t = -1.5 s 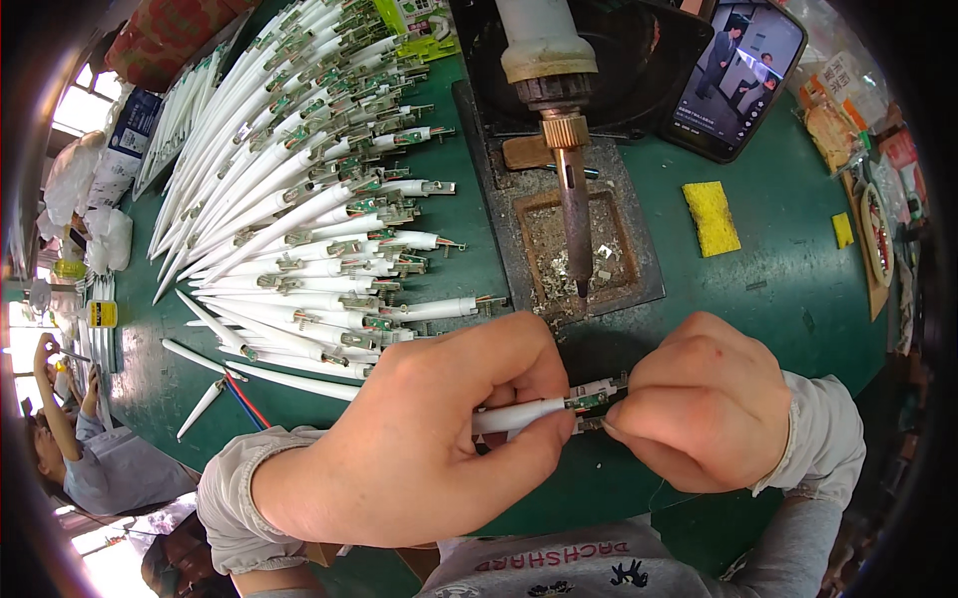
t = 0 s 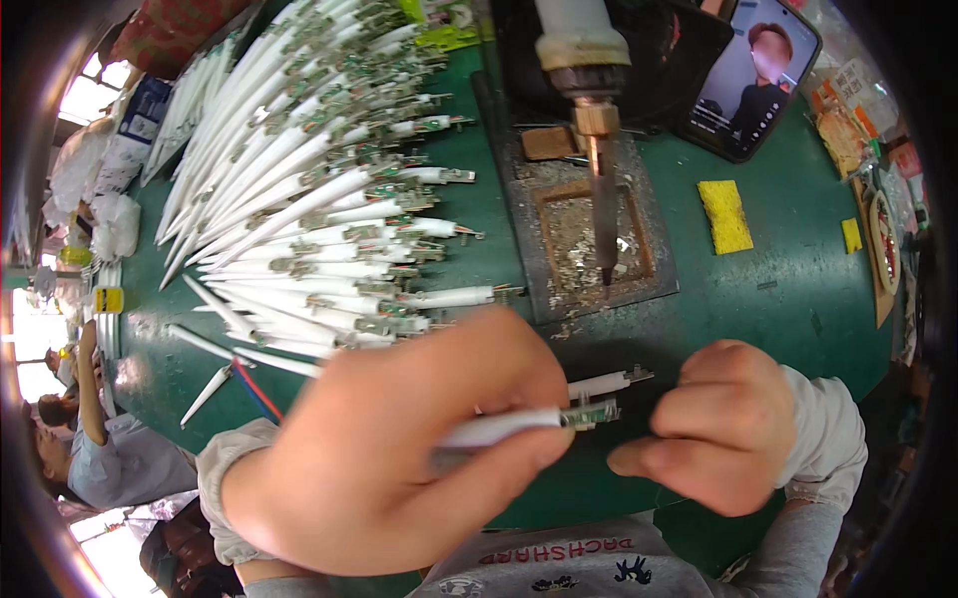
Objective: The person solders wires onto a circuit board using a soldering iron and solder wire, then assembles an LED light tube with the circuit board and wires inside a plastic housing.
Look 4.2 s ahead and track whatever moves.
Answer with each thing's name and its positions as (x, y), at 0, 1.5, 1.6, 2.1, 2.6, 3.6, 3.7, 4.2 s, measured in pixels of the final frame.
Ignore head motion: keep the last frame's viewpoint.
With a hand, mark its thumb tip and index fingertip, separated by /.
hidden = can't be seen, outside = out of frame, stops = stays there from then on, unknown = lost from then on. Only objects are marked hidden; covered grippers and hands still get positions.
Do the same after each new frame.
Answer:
white LED tube with circuit board: (467, 434) (338, 336) (342, 332) (295, 289) (458, 383) (514, 358) (514, 357) (515, 350)
left hand: (534, 422)/(548, 355) (78, 215)/(135, 95) (86, 210)/(146, 89) (80, 219)/(113, 167) (482, 395)/(492, 360) (563, 369)/(566, 344) (566, 368)/(569, 342) (575, 355)/(573, 330)
right hand: (641, 444)/(637, 438) (607, 469)/(616, 471) (607, 470)/(619, 471) (609, 488)/(600, 475) (649, 479)/(610, 478) (644, 377)/(626, 342) (646, 372)/(627, 336) (642, 383)/(623, 352)

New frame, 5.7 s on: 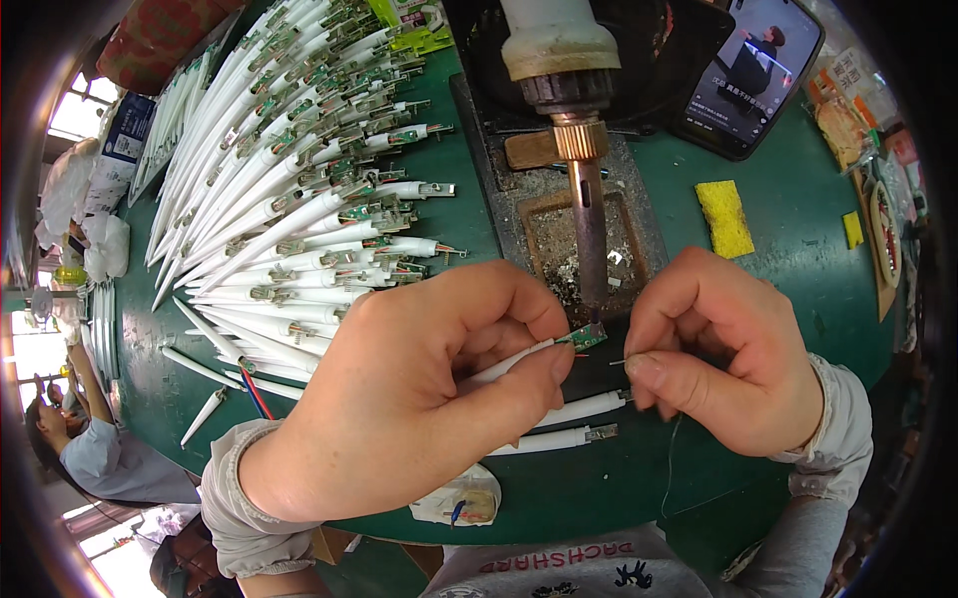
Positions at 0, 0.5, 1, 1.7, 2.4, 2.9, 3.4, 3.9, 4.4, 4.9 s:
white LED tube with circuit board: (491, 372) (481, 367) (479, 364) (476, 377) (487, 436) (491, 428) (490, 424) (478, 407) (478, 390) (476, 385)
thin solder wire: (674, 434) (655, 426) (646, 428) (642, 450) (645, 504) (643, 470) (641, 469) (677, 435) (653, 433) (646, 429)
left hand: (545, 370)/(535, 343) (555, 353)/(547, 320) (556, 347)/(542, 314) (541, 364)/(535, 335) (549, 447)/(551, 403) (546, 440)/(559, 397) (549, 432)/(550, 404) (538, 400)/(529, 378) (534, 375)/(525, 351) (554, 367)/(528, 339)
right hand: (640, 364)/(657, 330) (626, 349)/(635, 318) (631, 336)/(642, 306) (606, 384)/(621, 356) (625, 432)/(616, 437) (617, 406)/(607, 409) (608, 401)/(616, 399) (641, 370)/(662, 341) (626, 368)/(649, 344) (625, 359)/(642, 334)

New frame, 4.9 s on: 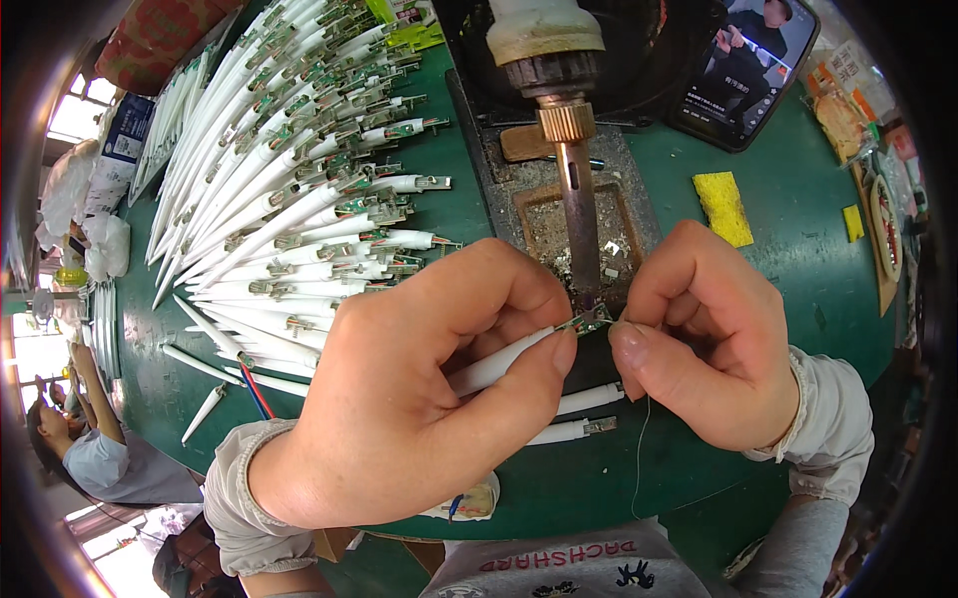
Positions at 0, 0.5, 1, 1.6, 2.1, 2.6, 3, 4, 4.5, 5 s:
white LED tube with circuit board: (472, 377) (476, 373) (482, 402) (501, 405) (468, 416) (530, 335) (515, 342) (470, 389) (526, 390) (547, 398)
thin solder wire: (645, 422) (642, 424) (643, 433) (638, 448) (640, 448) (638, 422) (640, 425) (638, 420) (632, 438) (634, 449)
left hand: (550, 358)/(525, 330) (558, 355)/(539, 321) (544, 399)/(539, 369) (543, 410)/(542, 374) (538, 428)/(541, 390) (554, 341)/(542, 319) (554, 344)/(546, 313) (534, 385)/(528, 350) (541, 397)/(546, 366) (535, 406)/(551, 377)
right hand: (623, 350)/(641, 325) (625, 355)/(647, 323) (631, 378)/(647, 339) (615, 395)/(612, 359) (608, 403)/(605, 359) (629, 357)/(648, 328) (619, 352)/(641, 324) (627, 364)/(643, 324) (616, 383)/(618, 340) (615, 397)/(613, 363)

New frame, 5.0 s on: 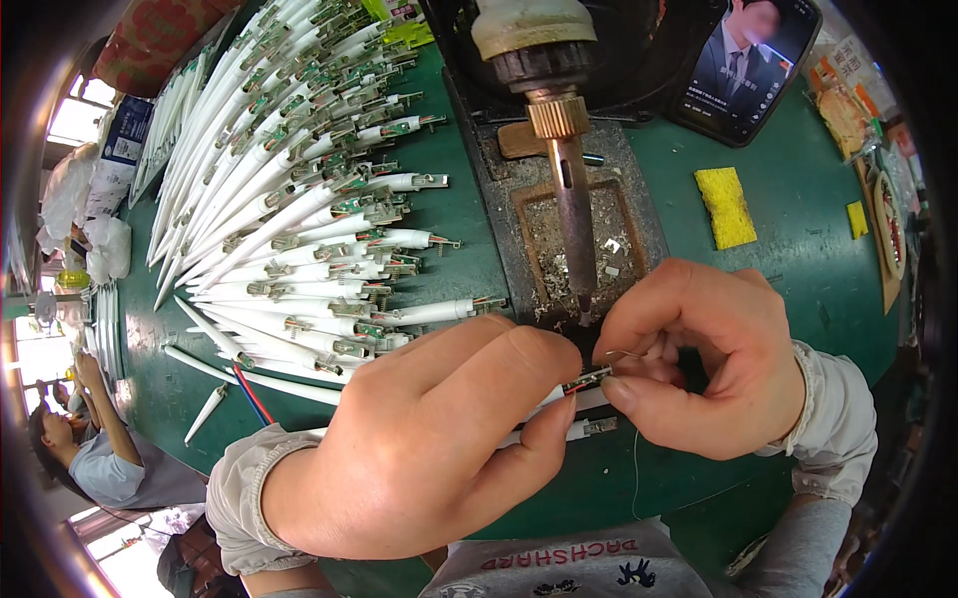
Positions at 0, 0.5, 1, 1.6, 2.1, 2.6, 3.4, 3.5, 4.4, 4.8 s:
white LED tube with circuit board: (548, 398) (530, 419) (381, 540) (342, 538) (299, 573) (257, 552) (294, 580) (295, 574) (294, 527) (322, 515)
thin solder wire: (636, 448) (644, 467) hidden hidden hidden hidden hidden hidden hidden hidden
left hand: (536, 406)/(552, 376) (480, 439)/(520, 391) outside outside/(443, 525) (398, 584)/(381, 535) (370, 545)/(293, 493) (425, 507)/(404, 483) (425, 506)/(406, 485) (432, 498)/(420, 477) (430, 499)/(426, 484)
right hand: (618, 396)/(616, 361) (622, 421)/(617, 378) (591, 574)/(576, 543) (529, 576)/(523, 554) (566, 536)/(571, 529) (652, 387)/(664, 371) (652, 414)/(655, 403) (651, 415)/(656, 404) (645, 418)/(652, 405) (643, 418)/(649, 405)

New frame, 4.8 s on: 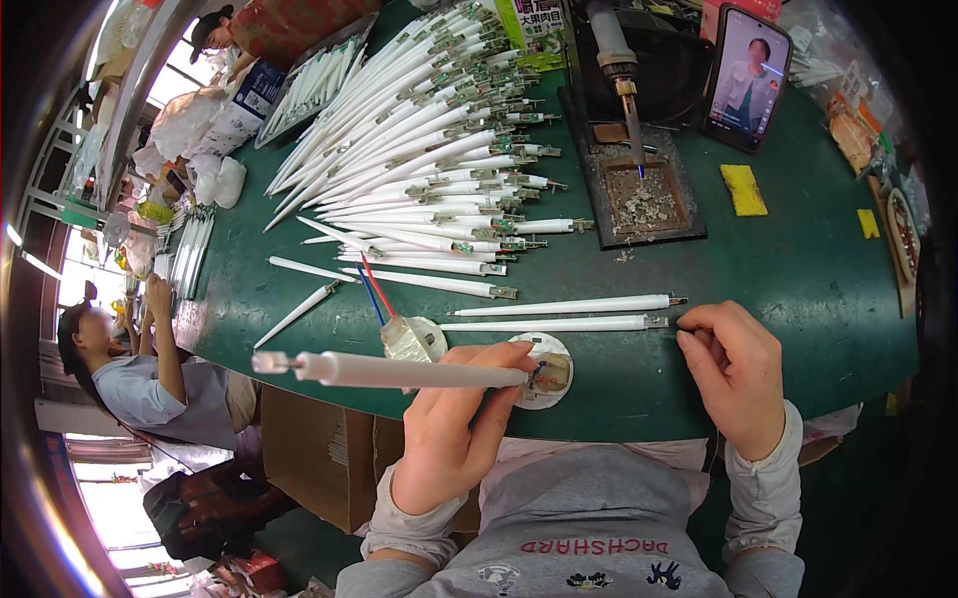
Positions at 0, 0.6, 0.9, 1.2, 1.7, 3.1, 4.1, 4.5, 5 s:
white LED tube with circuit board: (412, 374) (399, 383) (231, 404) (243, 431) (274, 439) (283, 492) (279, 476) (382, 336) (381, 337)
taped tester with red and blue probes: (410, 339) (410, 339) (410, 339) (405, 337) (398, 327) (453, 488) (467, 485) (585, 493) (686, 493)
left hand: (510, 383)/(521, 342) (507, 385)/(515, 347) (322, 405)/(298, 385) (300, 417)/(290, 397) (323, 414)/(302, 398) (341, 468)/(311, 463) (324, 445)/(294, 438) (337, 359)/(341, 332) (613, 325)/(617, 316)
right hand: (687, 338)/(692, 324) (689, 334)/(693, 320) (489, 430)/(483, 370) (400, 362)/(415, 309) (402, 333)/(391, 303) (469, 493)/(417, 436) (482, 490)/(435, 434) (587, 491)/(577, 434) (679, 483)/(706, 419)

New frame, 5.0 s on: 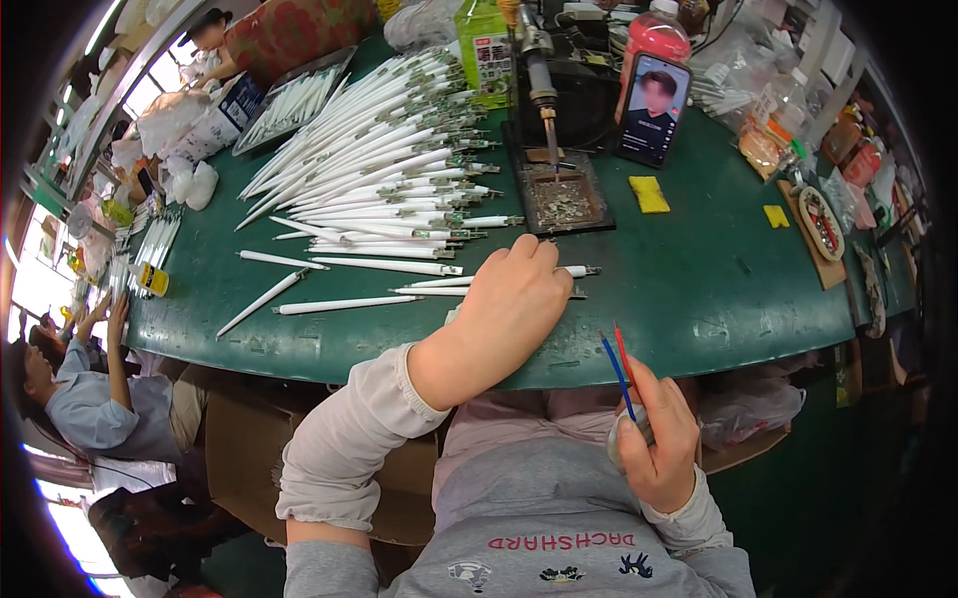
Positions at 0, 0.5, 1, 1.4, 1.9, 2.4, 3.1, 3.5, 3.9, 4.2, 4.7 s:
white LED tube with circuit board: (442, 292) (388, 325) (392, 336) (393, 346) (322, 323) (356, 315) stops
white LED tube with circuit board: (452, 281) (452, 281) (452, 281) (452, 281) (452, 281) (452, 281) (435, 293) (383, 298) (355, 300) (432, 302) (419, 306)
taped tester with red and blue probes: (630, 425) (641, 418) (631, 421) (628, 420) (624, 416) (628, 415) (640, 405) (639, 405) (641, 405) (637, 409) (630, 403)
left hand: (545, 299)/(547, 290) (543, 323)/(584, 293) (538, 348)/(571, 297) (537, 355)/(569, 302) (455, 297)/(475, 269) (491, 286)/(499, 263) (553, 290)/(586, 266) (557, 298)/(591, 274) (557, 309)/(601, 277) (554, 313)/(599, 283) (540, 309)/(584, 278)
right hand: (622, 422)/(633, 356) (631, 413)/(655, 346) (621, 416)/(641, 350) (622, 415)/(638, 351) (617, 415)/(632, 350) (621, 412)/(637, 350) (631, 404)/(655, 339) (629, 400)/(653, 338) (635, 400)/(652, 335) (635, 399)/(652, 334) (625, 398)/(644, 333)

